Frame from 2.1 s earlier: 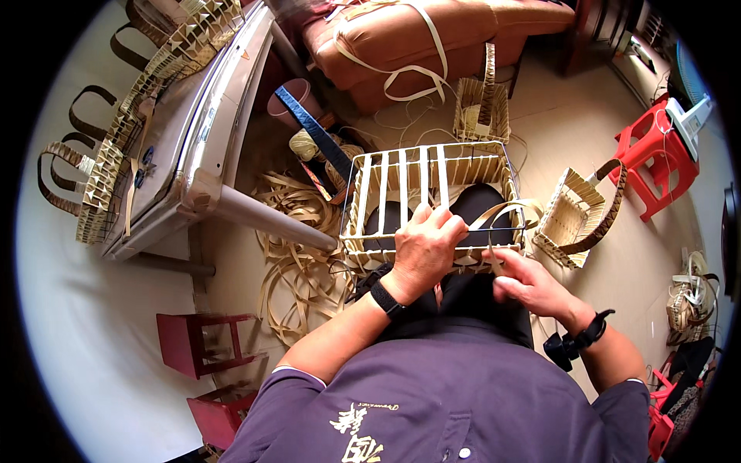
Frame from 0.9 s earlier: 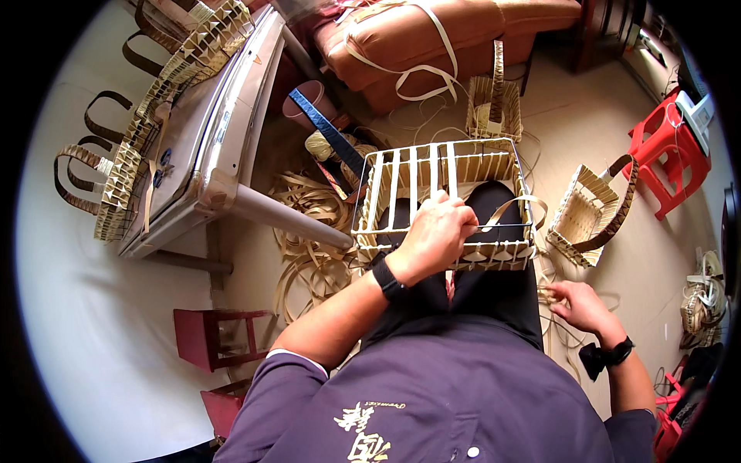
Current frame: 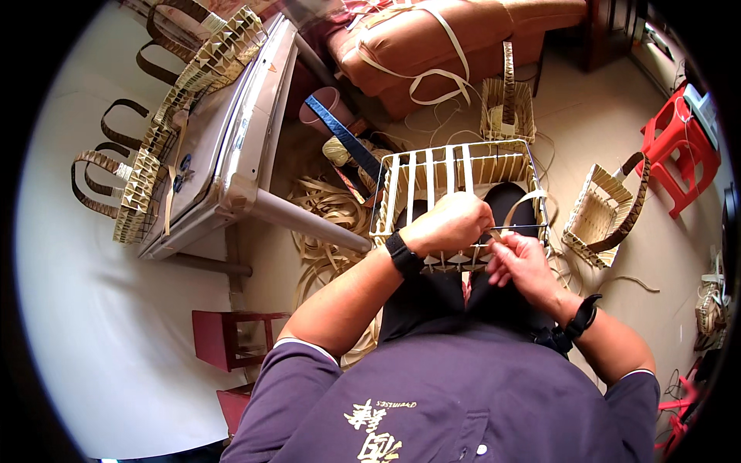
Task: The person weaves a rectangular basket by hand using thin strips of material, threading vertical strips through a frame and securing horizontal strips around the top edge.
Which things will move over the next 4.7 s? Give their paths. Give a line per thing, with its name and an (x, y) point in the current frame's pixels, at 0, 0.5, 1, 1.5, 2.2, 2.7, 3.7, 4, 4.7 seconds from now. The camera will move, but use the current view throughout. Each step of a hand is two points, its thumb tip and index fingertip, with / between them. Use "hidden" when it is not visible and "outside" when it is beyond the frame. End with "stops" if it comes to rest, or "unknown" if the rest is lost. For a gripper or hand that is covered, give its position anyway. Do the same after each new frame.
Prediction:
long beige weaving strip: (516, 205) (521, 222) (561, 246) (560, 233) (551, 236) (528, 225) (527, 220) (548, 226) (528, 224)
left hand: (494, 233)/(493, 236) (502, 249)/(504, 234) (509, 239)/(504, 238) (511, 235)/(506, 236) (521, 232)/(514, 227) (507, 225)/(500, 220) (512, 226)/(513, 229) (516, 229)/(520, 232) (509, 228)/(502, 232)
right hand: (501, 254)/(495, 251) (547, 227)/(546, 246) unknown

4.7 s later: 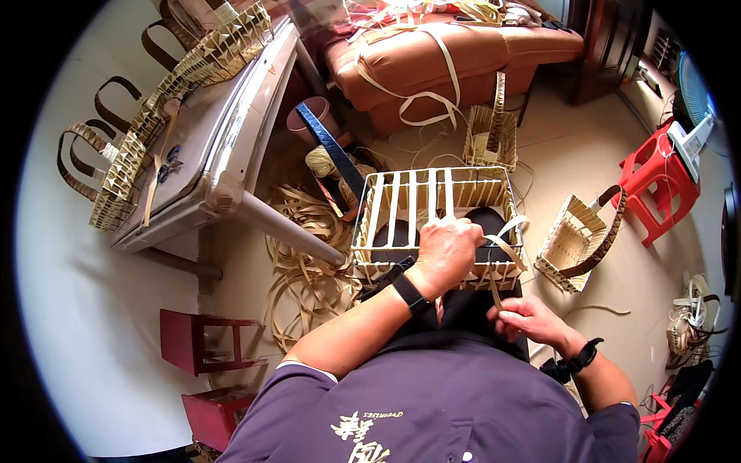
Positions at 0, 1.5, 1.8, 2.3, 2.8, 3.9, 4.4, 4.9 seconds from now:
long beige weaving strip: (506, 248) (509, 250) (506, 250) (507, 249) (511, 249) (516, 228) (510, 213) (507, 213)
left hand: (488, 250)/(481, 254) (495, 253)/(485, 257) (485, 252)/(475, 255) (495, 253)/(486, 258) (492, 251)/(484, 257) (493, 259)/(485, 256) (481, 267)/(479, 266) (480, 263)/(476, 260)
right hand: (511, 320)/(503, 323) (544, 345)/(542, 337) (514, 322)/(512, 325) (569, 376)/(569, 369) (571, 370)/(574, 372) (575, 210)/(575, 235) (574, 159)/(567, 165) (519, 271)/(509, 250)

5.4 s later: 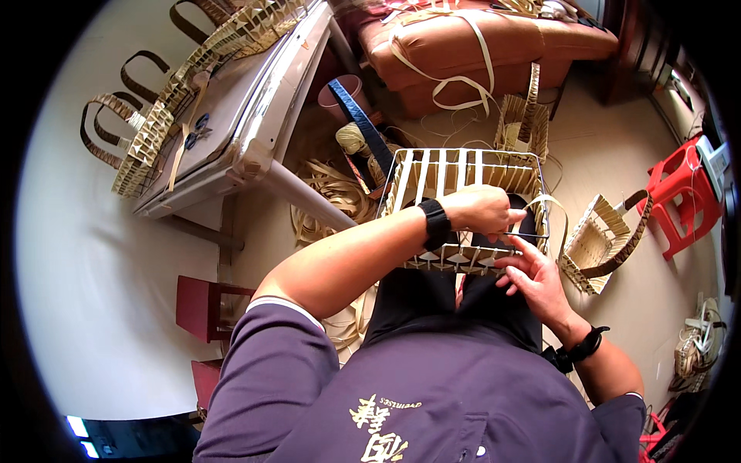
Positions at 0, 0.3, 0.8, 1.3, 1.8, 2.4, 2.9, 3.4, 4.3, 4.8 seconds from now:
rectangular wire-frame woven basket: (462, 210) (459, 210) (469, 209) (458, 217) (464, 207) (456, 219) (455, 228) (457, 228) (466, 219) (470, 209)
long beige weaving strip: (544, 200) (522, 249) (619, 248) (631, 200) (587, 151) (499, 171) (502, 177) (506, 183) (520, 194) (521, 215)
left hand: (534, 230)/(503, 248) (517, 246)/(510, 241) (546, 221)/(530, 222) (531, 173)/(522, 174) (515, 154)/(508, 155) (512, 158)/(504, 166) (502, 176)/(495, 173) (517, 172)/(507, 177) (528, 172)/(515, 171) (520, 283)/(530, 271)
right hand: (516, 270)/(514, 241) (540, 266)/(540, 287) unknown

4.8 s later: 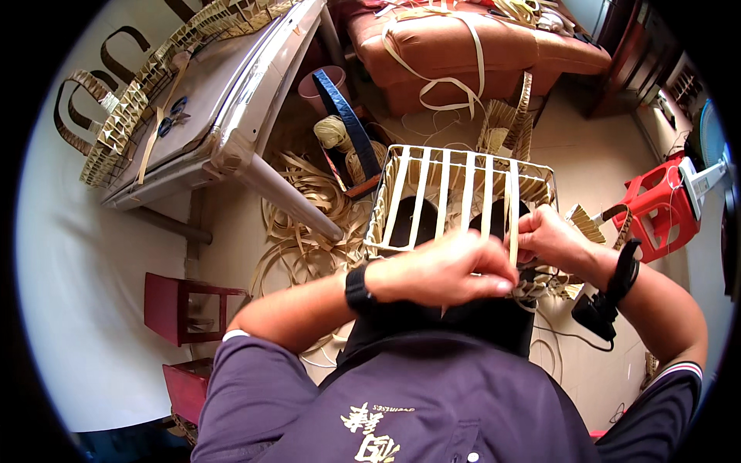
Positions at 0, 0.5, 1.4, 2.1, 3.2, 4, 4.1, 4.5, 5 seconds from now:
long beige weaving strip: (514, 226) (497, 221) (496, 248) (491, 257) (499, 276) (544, 237) (546, 233) (531, 275) (510, 267)
left hand: (514, 294)/(523, 281) (501, 273)/(491, 236) (500, 311)/(500, 326) (496, 267)/(502, 257) stops
right hand: (513, 246)/(511, 254) (504, 244)/(498, 249) (501, 271)/(489, 280) (496, 280)/(491, 296) (524, 298)/(529, 284) (605, 196)/(606, 204) (605, 186)/(589, 212) (645, 240)/(594, 301) (537, 290)/(537, 285)

